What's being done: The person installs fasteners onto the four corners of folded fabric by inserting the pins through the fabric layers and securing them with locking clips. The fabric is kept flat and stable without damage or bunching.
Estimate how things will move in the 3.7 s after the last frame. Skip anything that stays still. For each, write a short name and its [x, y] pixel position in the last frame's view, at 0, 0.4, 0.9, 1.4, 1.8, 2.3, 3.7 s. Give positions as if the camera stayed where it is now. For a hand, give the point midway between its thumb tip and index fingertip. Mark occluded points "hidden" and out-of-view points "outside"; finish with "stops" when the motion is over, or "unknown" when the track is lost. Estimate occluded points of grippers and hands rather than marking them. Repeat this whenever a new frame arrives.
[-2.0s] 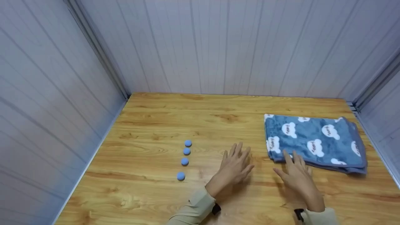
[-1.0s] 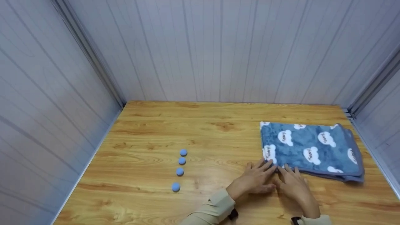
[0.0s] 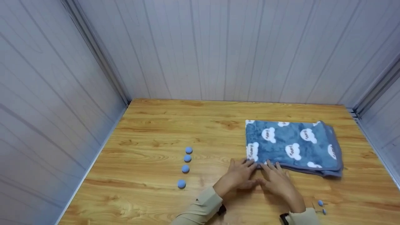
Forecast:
blue bear-print folded fabric: [292, 147] [294, 146] [296, 146] [290, 145] [287, 147] [288, 147] [288, 165]
left hand: [258, 170] [256, 170] [257, 169] [250, 170] [246, 170] [246, 171] [242, 192]
right hand: [257, 169] [262, 169] [293, 167] [302, 168] [303, 172] [304, 172] [306, 195]

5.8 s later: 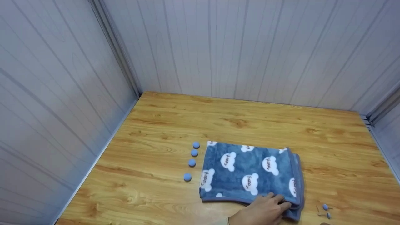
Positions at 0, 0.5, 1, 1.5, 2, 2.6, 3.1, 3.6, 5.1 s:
blue-headed fastener pin: hidden hidden hidden [301, 203] [296, 195] [291, 192] hidden hidden [287, 186]
left hand: [285, 213] [287, 208] [290, 201] [288, 195] [287, 188] [286, 186] [288, 190] [288, 190] [277, 189]

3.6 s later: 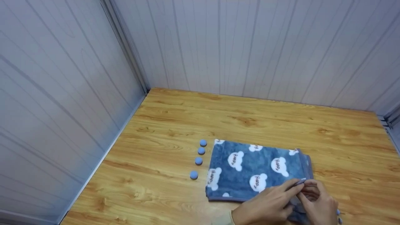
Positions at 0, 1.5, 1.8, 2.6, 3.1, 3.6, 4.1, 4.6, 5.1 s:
left hand: [298, 193] [286, 192] [273, 188] [247, 180] [231, 175] [218, 174] [208, 174] [200, 176] [198, 177]

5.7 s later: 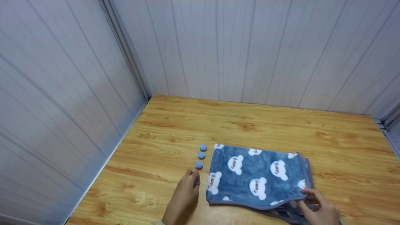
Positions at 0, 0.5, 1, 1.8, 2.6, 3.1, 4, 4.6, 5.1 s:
round blue locking clip: [196, 182] [198, 181] [204, 178] [216, 179] [227, 179] [233, 177] [245, 178] [253, 179] [260, 180]
left hand: [197, 180] [199, 179] [205, 177] [216, 178] [226, 179] [234, 177] [246, 178] [253, 179] [260, 180]

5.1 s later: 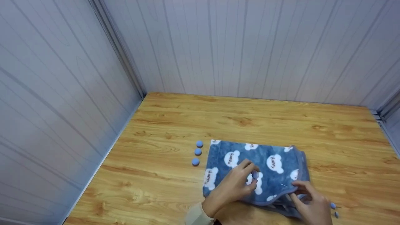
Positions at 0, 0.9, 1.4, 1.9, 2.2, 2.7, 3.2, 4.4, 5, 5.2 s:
round blue locking clip: [255, 175] [267, 179] [271, 181] [272, 180] [272, 180] [274, 182] [277, 184] hidden hidden hidden
blue-headed fastener pin: [284, 186] [279, 183] hidden hidden hidden hidden hidden [268, 162] [249, 146] [243, 145]
left hand: [256, 175] [268, 179] [273, 181] [274, 180] [274, 180] [276, 183] [282, 186] [262, 161] [244, 145] [238, 143]
right hand: [289, 188] [284, 184] [283, 184] [283, 185] [283, 186] [284, 185] [284, 185] [282, 155] [270, 149] [266, 151]

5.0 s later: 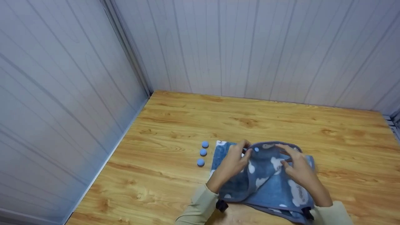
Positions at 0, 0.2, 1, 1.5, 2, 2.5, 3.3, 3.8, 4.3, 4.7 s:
blue-headed fastener pin: [256, 149] [250, 147] [243, 152] stops
blue-headed fastener pin: [342, 214] [342, 214] [342, 214] [342, 214] [342, 214] [342, 214] [342, 214] [342, 218] [341, 222] [339, 223]
left hand: [251, 148] [245, 145] [235, 152] [251, 155] [280, 178] [292, 196] [295, 209] [292, 215] [294, 214] [297, 217]
right hand: [277, 152] [273, 155] [266, 167] [276, 165] [296, 171] [319, 185] [333, 211] [334, 218] [336, 224] [333, 224]

